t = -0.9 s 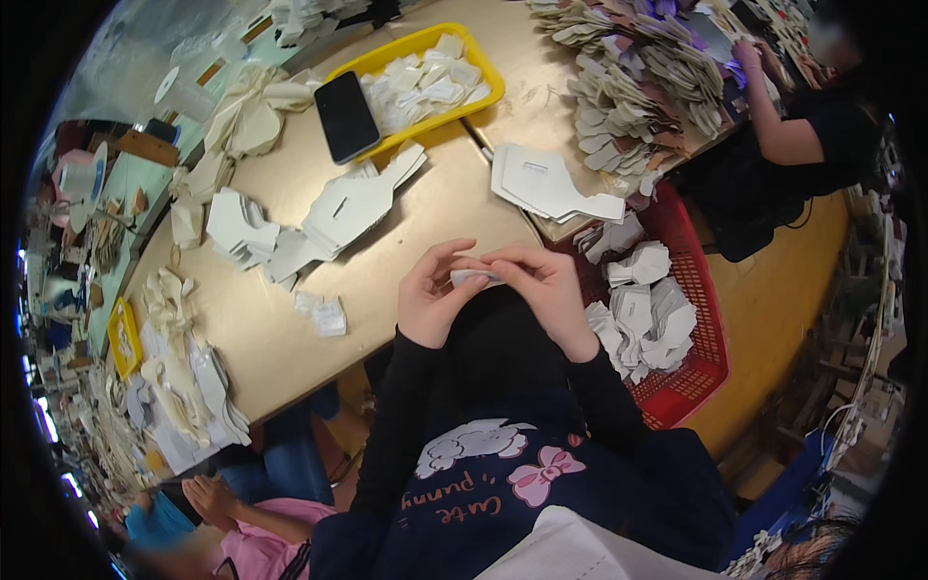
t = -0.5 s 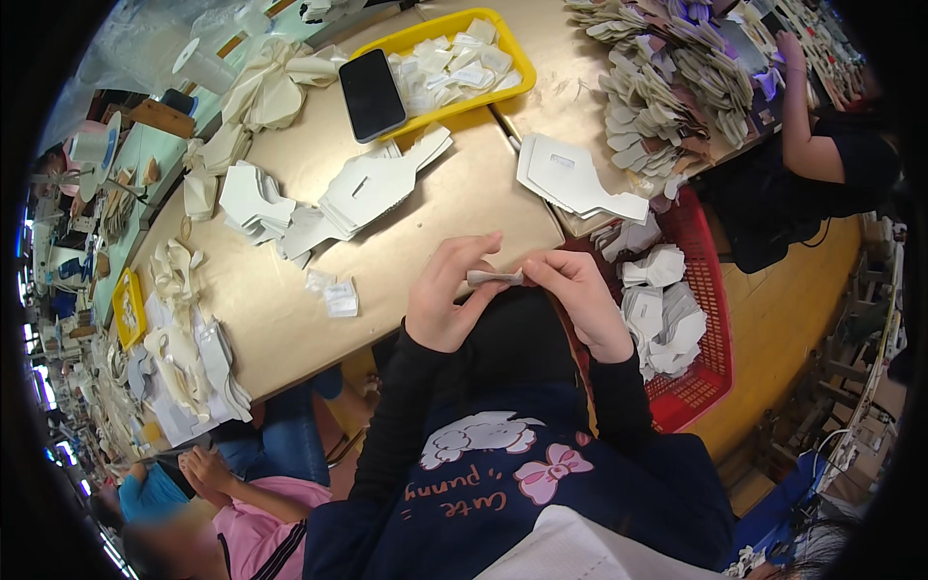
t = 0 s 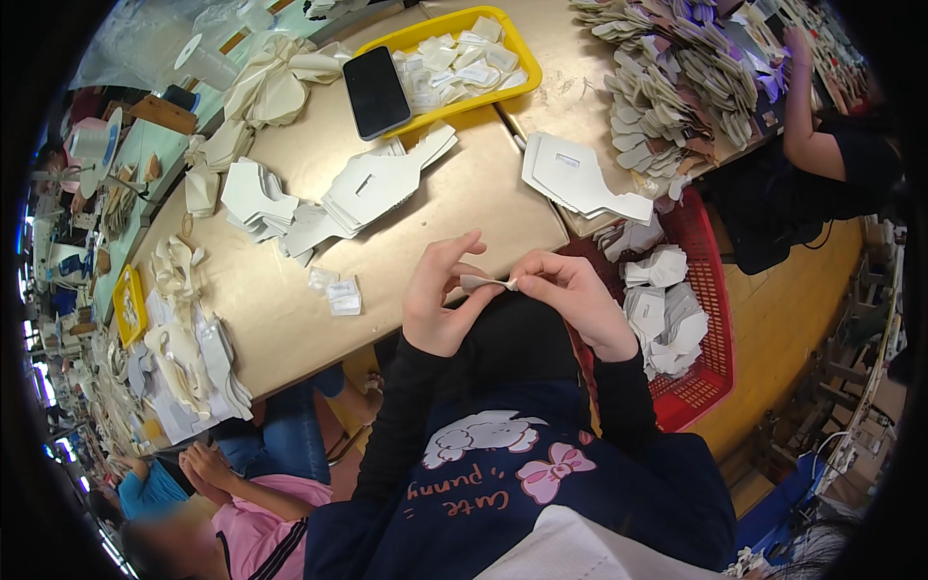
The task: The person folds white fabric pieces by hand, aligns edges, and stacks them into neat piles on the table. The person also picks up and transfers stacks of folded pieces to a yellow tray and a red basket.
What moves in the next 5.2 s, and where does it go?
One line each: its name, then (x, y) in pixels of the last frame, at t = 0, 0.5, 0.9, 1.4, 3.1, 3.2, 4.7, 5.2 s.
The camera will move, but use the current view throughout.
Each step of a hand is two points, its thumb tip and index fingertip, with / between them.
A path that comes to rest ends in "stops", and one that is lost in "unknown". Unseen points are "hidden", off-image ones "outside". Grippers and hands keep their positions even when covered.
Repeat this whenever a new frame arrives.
small white fabric label: (487, 283) (502, 286) (497, 310) (482, 307) (508, 286) (511, 285) (517, 289) (512, 305)
left hand: (493, 292)/(473, 228) (506, 300)/(474, 233) (476, 288)/(488, 283) (460, 288)/(469, 284) (487, 289)/(457, 266) (487, 287)/(464, 260) (499, 302)/(498, 290) (494, 315)/(491, 308)
right hand: (520, 282)/(516, 290) (527, 266)/(519, 274) (509, 296)/(502, 291) (491, 290)/(485, 282) (512, 283)/(509, 277) (513, 279)/(509, 272) (507, 289)/(503, 284) (515, 291)/(510, 288)

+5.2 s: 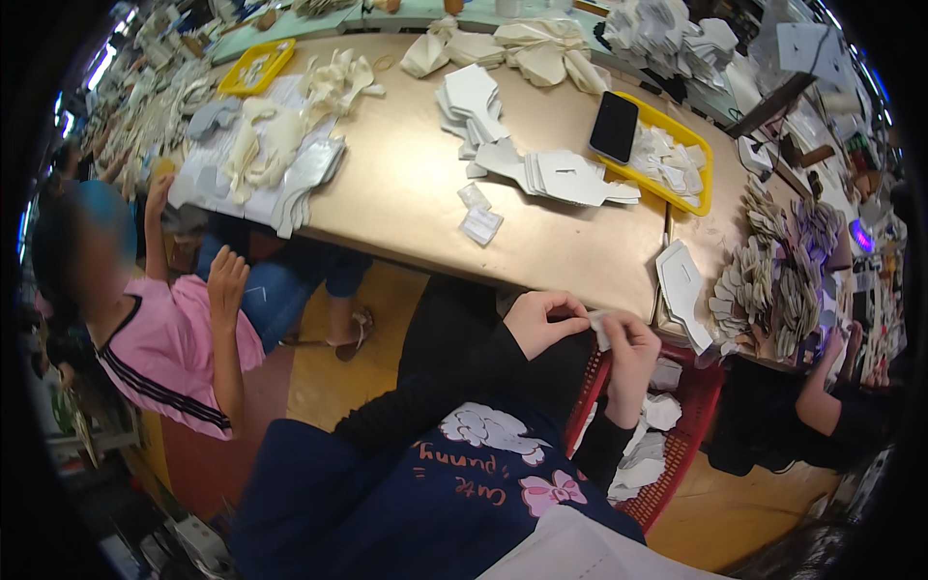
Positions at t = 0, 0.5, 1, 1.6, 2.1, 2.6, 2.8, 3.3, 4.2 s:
small white fabric label: (600, 329) (611, 252) (618, 254) (626, 244) (603, 270) (534, 259) (516, 248) (545, 269) (568, 261)
left hand: (580, 327)/(578, 322) (527, 354)/(530, 351) (525, 361)/(530, 357) (537, 343)/(542, 338) (545, 334)/(549, 313) (519, 267)/(518, 262) (516, 254)/(512, 247) (533, 261)/(539, 258) (561, 259)/(558, 248)
right hand: (613, 320)/(610, 316) (609, 247)/(618, 234) (611, 250)/(621, 237) (620, 244)/(625, 229) (589, 274)/(592, 263) (531, 261)/(532, 251) (528, 249)/(526, 243) (559, 263)/(555, 257) (600, 152)/(617, 130)

